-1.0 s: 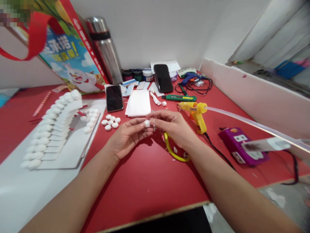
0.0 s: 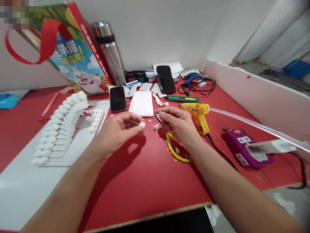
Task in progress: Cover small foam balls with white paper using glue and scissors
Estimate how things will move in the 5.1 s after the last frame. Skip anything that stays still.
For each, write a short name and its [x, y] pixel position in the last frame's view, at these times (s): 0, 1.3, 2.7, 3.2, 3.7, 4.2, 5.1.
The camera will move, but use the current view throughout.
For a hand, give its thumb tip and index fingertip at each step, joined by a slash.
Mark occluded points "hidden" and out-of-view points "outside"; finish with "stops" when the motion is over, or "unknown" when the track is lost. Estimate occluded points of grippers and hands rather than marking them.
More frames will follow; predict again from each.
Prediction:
small paper-wrapped foam ball: [142, 125] hidden [106, 127] stops
left hand: [146, 126]/[143, 123] [131, 117]/[135, 112] [154, 123]/[158, 122] [135, 116]/[135, 111] [136, 113]/[132, 109] [134, 110]/[134, 111] [135, 114]/[134, 115]
right hand: [159, 112]/[156, 112] [156, 120]/[152, 122] [167, 110]/[162, 110] [167, 109]/[162, 109] [167, 110]/[161, 110] [166, 110]/[160, 110] [165, 112]/[159, 112]

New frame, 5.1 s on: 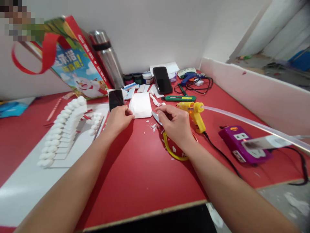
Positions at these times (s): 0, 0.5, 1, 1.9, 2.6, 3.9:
thin white paper sheet: [141, 105] [139, 103] [123, 108] [80, 119] [75, 134] [139, 150]
scissors with yellow and red handles: [170, 141] [170, 141] [170, 141] [170, 141] [170, 141] [195, 149]
left hand: [133, 116]/[132, 117] [128, 108]/[128, 103] unknown
right hand: [160, 112]/[154, 112] [160, 112]/[154, 112] [159, 103]/[153, 101] [147, 119]/[146, 122] [131, 148]/[139, 131] [197, 124]/[187, 150]

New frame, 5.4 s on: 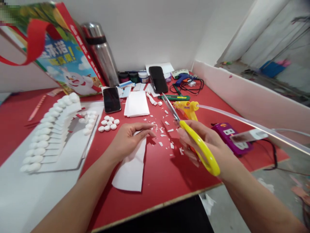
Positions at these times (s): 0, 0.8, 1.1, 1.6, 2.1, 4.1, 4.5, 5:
thin white paper sheet: [132, 165] [155, 170] [165, 152] [165, 146] [166, 169] hidden [188, 186] [131, 127]
scissors with yellow and red handles: [189, 133] [195, 131] [197, 128] [199, 127] [207, 126] [201, 128] [171, 126] [165, 129]
white paper scraps: [161, 131] [165, 131] [165, 128] [172, 128] [171, 139] hidden hidden hidden
left hand: [151, 130]/[153, 129] [147, 140]/[163, 121] [157, 129]/[165, 109] [158, 125]/[171, 109] [155, 143]/[179, 123] [224, 183]/[216, 177] [163, 155]/[181, 157] [123, 124]/[129, 113]
right hand: [175, 133]/[178, 128] [184, 130]/[183, 129] [186, 128]/[185, 125] [187, 127]/[188, 124] [194, 128]/[193, 123] [192, 132]/[189, 118] [172, 132]/[174, 122] [165, 129]/[172, 125]

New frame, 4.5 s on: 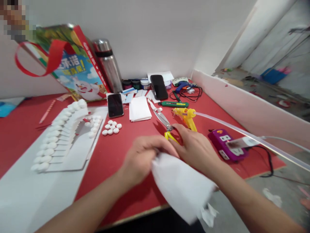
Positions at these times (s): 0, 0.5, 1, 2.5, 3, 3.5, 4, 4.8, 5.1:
thin white paper sheet: [182, 186] [132, 132] [148, 122] [151, 133] [152, 136] [153, 140] [153, 144] [152, 152] [151, 141]
scissors with yellow and red handles: [169, 131] [164, 134] [169, 147] stops
left hand: [161, 158]/[176, 160] [125, 129]/[131, 119] [134, 124]/[130, 110] [134, 124]/[135, 120] [130, 124]/[134, 122] [137, 122]/[139, 122] [141, 127]/[142, 127] [143, 129]/[142, 135] [138, 123]/[138, 125]
right hand: [171, 137]/[173, 128] [164, 134]/[171, 130] [149, 118]/[153, 118] [148, 126]/[144, 119] [151, 121]/[148, 122] [151, 127]/[144, 128] [144, 122]/[147, 124] [140, 130]/[151, 132] [140, 124]/[146, 130]

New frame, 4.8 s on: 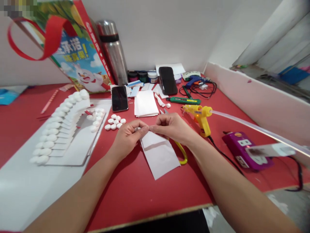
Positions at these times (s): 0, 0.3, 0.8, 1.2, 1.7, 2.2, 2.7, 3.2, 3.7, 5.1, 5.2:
thin white paper sheet: [160, 154] [159, 141] [163, 141] [162, 139] [161, 138] [162, 139] [162, 136] [167, 133] [164, 132] [159, 125] [160, 129]
left hand: [150, 126]/[148, 133] [144, 120]/[144, 122] [150, 125]/[148, 122] [144, 121]/[147, 121] [139, 116]/[146, 116] [146, 124]/[146, 120] [146, 124]/[146, 123] [142, 127]/[148, 122] [145, 126]/[149, 117] [141, 123]/[140, 124] [142, 125]/[140, 127]
right hand: [147, 127]/[159, 131] [148, 121]/[153, 128] [149, 125]/[156, 129] [152, 128]/[156, 124] [153, 115]/[153, 124] [153, 123]/[155, 127] [155, 129]/[155, 124] [166, 127]/[158, 122] [155, 132]/[154, 124] [175, 115]/[171, 114] [178, 110]/[174, 110]

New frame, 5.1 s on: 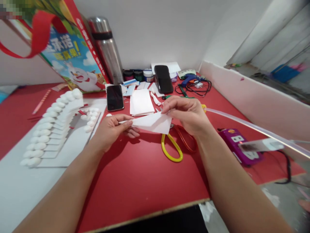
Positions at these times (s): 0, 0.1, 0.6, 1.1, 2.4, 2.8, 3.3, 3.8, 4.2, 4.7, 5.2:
thin white paper sheet: [154, 123] [155, 128] [160, 147] [164, 147] [175, 145] [171, 145] [171, 147] [173, 149] [145, 130] [177, 151] [169, 146]
left hand: [136, 121]/[136, 123] [137, 124]/[135, 126] [144, 131]/[146, 132] [144, 130]/[142, 130] [142, 133]/[143, 135] [144, 130]/[146, 134] [143, 134]/[140, 140] [138, 124]/[141, 137] [142, 128]/[142, 138] [144, 131]/[140, 139] [144, 130]/[142, 134]
right hand: [169, 113]/[166, 112] [172, 108]/[168, 108] [138, 134]/[139, 141] [140, 135]/[146, 135] [146, 131]/[152, 133] [146, 130]/[152, 131] [145, 134]/[152, 135] [146, 130]/[152, 134] [146, 131]/[152, 134] [146, 131]/[151, 134] [146, 127]/[150, 130]

